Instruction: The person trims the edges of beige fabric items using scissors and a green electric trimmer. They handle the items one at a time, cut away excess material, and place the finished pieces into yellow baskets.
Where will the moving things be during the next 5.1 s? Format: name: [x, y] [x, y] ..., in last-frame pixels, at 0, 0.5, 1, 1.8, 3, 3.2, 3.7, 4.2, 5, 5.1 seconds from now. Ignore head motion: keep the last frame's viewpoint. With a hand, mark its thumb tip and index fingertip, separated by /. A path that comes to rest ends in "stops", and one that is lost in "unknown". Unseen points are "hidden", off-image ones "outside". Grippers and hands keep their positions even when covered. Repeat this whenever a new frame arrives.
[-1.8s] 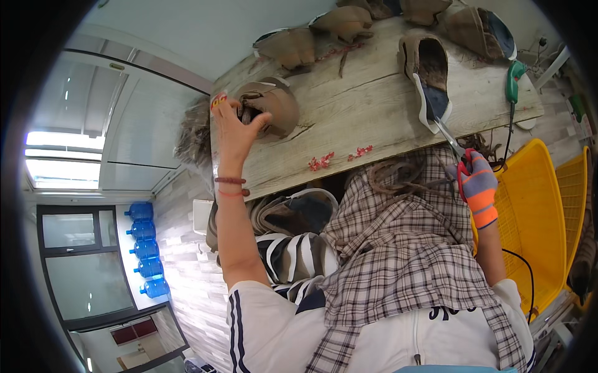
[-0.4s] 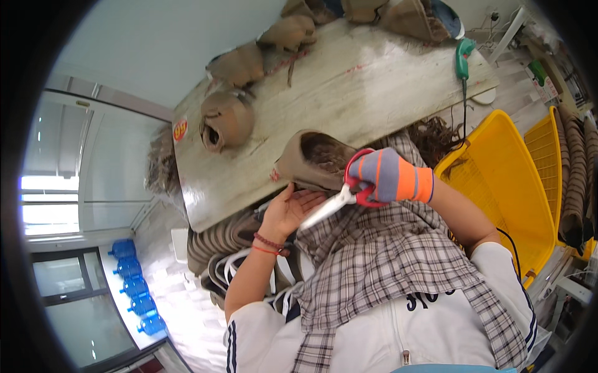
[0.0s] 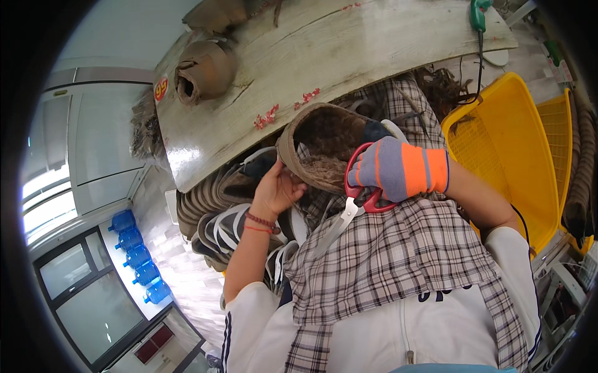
red-handled scissors: [354, 205] [365, 142] [349, 148] [347, 151] [362, 155] [366, 140] [363, 125] [356, 124] [371, 103] [382, 90]
beige fur-lined boot upper: [327, 147] [331, 155] [325, 162] [328, 165] [329, 165] [329, 161] [325, 156] [325, 156] [303, 171] [242, 186]
left hand: [275, 155]/[303, 163] [290, 172]/[298, 171] [300, 187]/[300, 178] [301, 190]/[302, 180] [304, 191]/[302, 176] [305, 188]/[302, 174] [290, 152]/[292, 144] [292, 151]/[294, 142] [274, 175]/[270, 158] [217, 193]/[214, 173]
right hand: [379, 195]/[357, 187] [374, 165]/[374, 140] [373, 155]/[375, 145] [367, 158]/[363, 150] [382, 170]/[387, 157] [383, 162]/[384, 143] [373, 139]/[374, 121] [366, 138]/[368, 121] [381, 124]/[384, 103] [389, 113]/[397, 94]

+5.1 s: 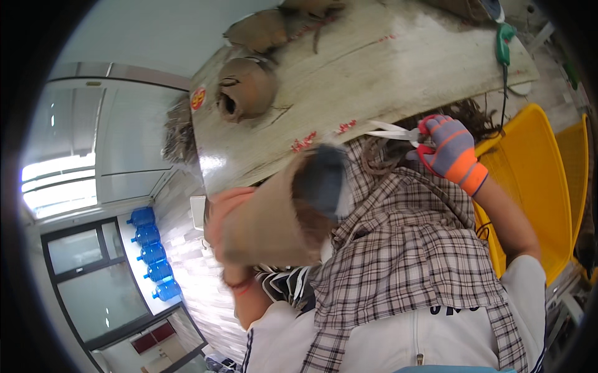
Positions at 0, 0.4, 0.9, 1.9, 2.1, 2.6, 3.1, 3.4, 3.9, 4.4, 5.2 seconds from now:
red-handled scissors: [414, 136] [408, 136] [407, 133] [417, 130] [419, 124] [424, 61] stops
green electric trimmer: [504, 44] [504, 44] [504, 44] [504, 44] [504, 44] [504, 44] [511, 38] [510, 59] [454, 98] [443, 111] [438, 116]
beige fur-lined boot upper: [280, 213] [205, 101] [239, 85] [224, 87] stops
beige boot upper with strap: [257, 32] [257, 32] [257, 32] [251, 31] [271, 41] [318, 82] [332, 71] [283, 92] [281, 108] [288, 113] [302, 110]
beige boot upper with blue toe lining: hidden hidden hidden hidden hidden [356, 51] [344, 36] [291, 42] [304, 62] [305, 74] [342, 63]
left hand: [254, 216]/[251, 196] [196, 118]/[203, 100] [224, 76]/[234, 63] [250, 37]/[263, 39] [276, 50]/[275, 53] [323, 116]/[320, 107] [352, 122]/[347, 118] [240, 111]/[250, 93] [227, 120]/[236, 101] [234, 126]/[245, 107] [239, 119]/[258, 97]
right hand: [417, 149]/[426, 131] [414, 145]/[421, 133] [421, 147]/[425, 136] [420, 147]/[427, 136] [418, 139]/[427, 131] [423, 73]/[427, 69] [499, 46]/[512, 45] [504, 59]/[506, 66] [461, 127]/[479, 90] [457, 135]/[472, 96] [444, 143]/[462, 101]

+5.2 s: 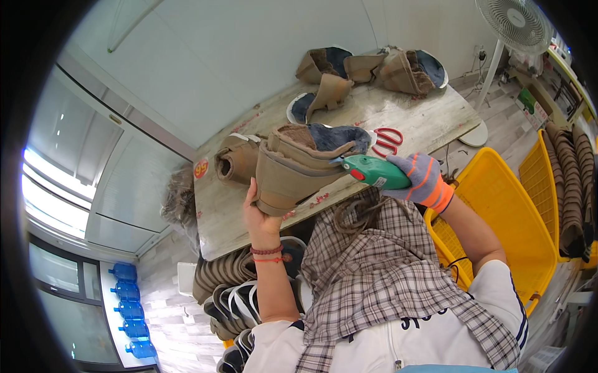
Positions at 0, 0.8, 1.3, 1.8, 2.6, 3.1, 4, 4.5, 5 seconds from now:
green electric trimmer: [377, 172] [359, 163] [354, 151] [359, 139] [390, 151] [377, 156] [372, 162] [360, 148] [359, 135]
beige boot upper with strap: [292, 179] [288, 167] [280, 157] [296, 158] [250, 140] [264, 145] [287, 145] [283, 128] [287, 112]
beige boot upper with blue toe lining: [316, 144] [296, 122] [290, 112] [305, 111] [317, 159] stops
left hand: [250, 180]/[264, 168] [279, 190]/[273, 169] [307, 191]/[307, 188] [320, 202]/[323, 195] [227, 156]/[235, 150] [215, 153]/[224, 141] [246, 144]/[257, 134] [258, 144]/[260, 126] [300, 151]/[301, 145]
right hand: [387, 190]/[392, 159] [364, 186]/[368, 159] [356, 175]/[366, 151] [360, 162]/[367, 159] [391, 172]/[400, 155] [387, 176]/[397, 143] [379, 181]/[387, 151] [361, 175]/[367, 144] [357, 162]/[367, 136]

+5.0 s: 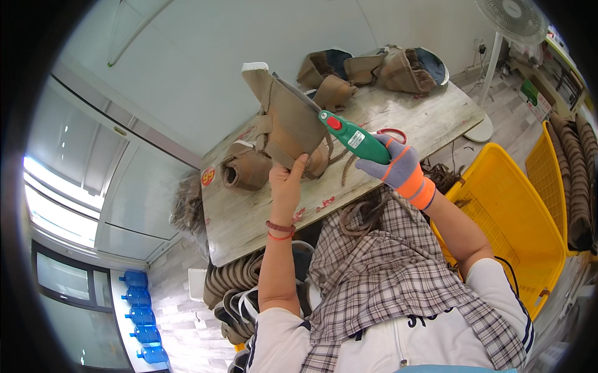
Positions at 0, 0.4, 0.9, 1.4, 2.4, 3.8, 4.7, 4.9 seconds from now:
red-handled scissors: [389, 134] [389, 134] [389, 134] [363, 146] [377, 224] [328, 225] [337, 252] [336, 251]
green electric trimmer: [357, 140] [383, 124] [414, 124] [401, 142] stops
beige boot upper with strap: [288, 119] [317, 113] [318, 169] [340, 246] [329, 243] [335, 256] [332, 260] [331, 261]
left hand: [303, 157]/[303, 151] [332, 168]/[332, 160] [265, 182]/[279, 175] [296, 238]/[308, 235] [282, 250]/[293, 249] [292, 247]/[303, 244] [292, 255]/[300, 253] [291, 256]/[301, 254]
right hand: [359, 166]/[368, 140] [378, 147]/[384, 137] [414, 137]/[429, 130] [385, 144]/[387, 131] [391, 238]/[397, 240] [355, 225]/[351, 217] [359, 254]/[357, 247] [356, 253]/[354, 247]

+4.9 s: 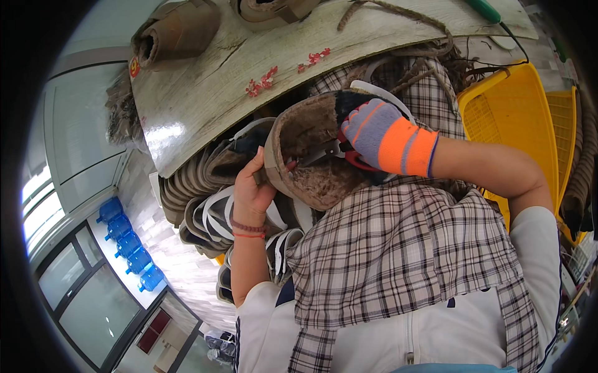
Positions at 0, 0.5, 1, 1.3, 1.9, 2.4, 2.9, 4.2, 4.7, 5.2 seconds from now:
red-handled scissors: [337, 147] [358, 153] [356, 153] [343, 146] [362, 131] [398, 97] [399, 103] [340, 86] [357, 74] [352, 56]
beige boot upper with strap: [320, 151] [323, 149] [323, 150] [321, 150] [321, 149] [97, 71] outside [154, 12] stops
beige boot upper with blue toe lining: [274, 10] [274, 10] [274, 10] [274, 10] [274, 10] [274, 10] [274, 10] [308, 87] [314, 88] [325, 90]
left hand: [258, 149]/[273, 142] [259, 148]/[275, 141] [260, 149]/[275, 141] [258, 149]/[273, 142] [255, 158]/[269, 149] [107, 109]/[99, 122] outside [237, 149]/[245, 126] [239, 148]/[249, 124] [243, 143]/[259, 121]
right hand: [361, 143]/[358, 133] [377, 167]/[379, 139] [373, 166]/[378, 141] [360, 158]/[368, 133] [378, 156]/[379, 118] [403, 109]/[409, 97] [404, 114]/[410, 102] [357, 89]/[363, 67] [378, 85]/[381, 60] [376, 57]/[372, 39]

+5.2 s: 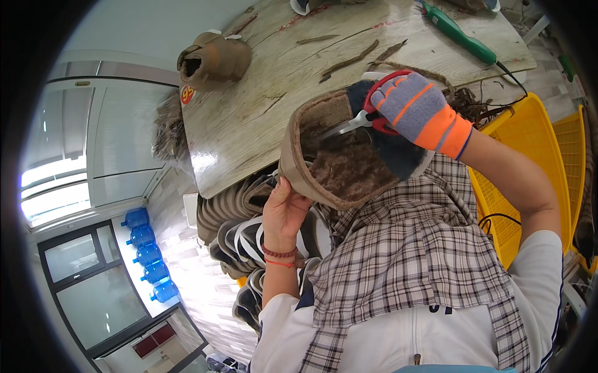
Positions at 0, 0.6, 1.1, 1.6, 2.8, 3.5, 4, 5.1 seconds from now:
red-handled scissors: [363, 118] [377, 150] [377, 143] [370, 144] [412, 138] [474, 132] [399, 165] [362, 190]
beige boot upper with blue toe lining: [344, 145] [337, 137] [324, 131] [329, 134] [213, 37] [202, 47] stops
beige fur-lined boot upper: outside outside outside outside outside [357, 36] [348, 185] [342, 192]
left hand: [281, 180]/[294, 164] [276, 183]/[285, 165] [266, 183]/[275, 165] [270, 181]/[281, 162] [195, 47]/[178, 28] [324, 31]/[316, 44] [290, 171]/[294, 158] [314, 213]/[315, 205]
right hand: [384, 116]/[381, 101] [393, 157]/[397, 138] [392, 149]/[395, 131] [387, 150]/[393, 130] [417, 150]/[424, 137] [460, 138]/[471, 126] [409, 172]/[410, 157] [375, 193]/[379, 178]

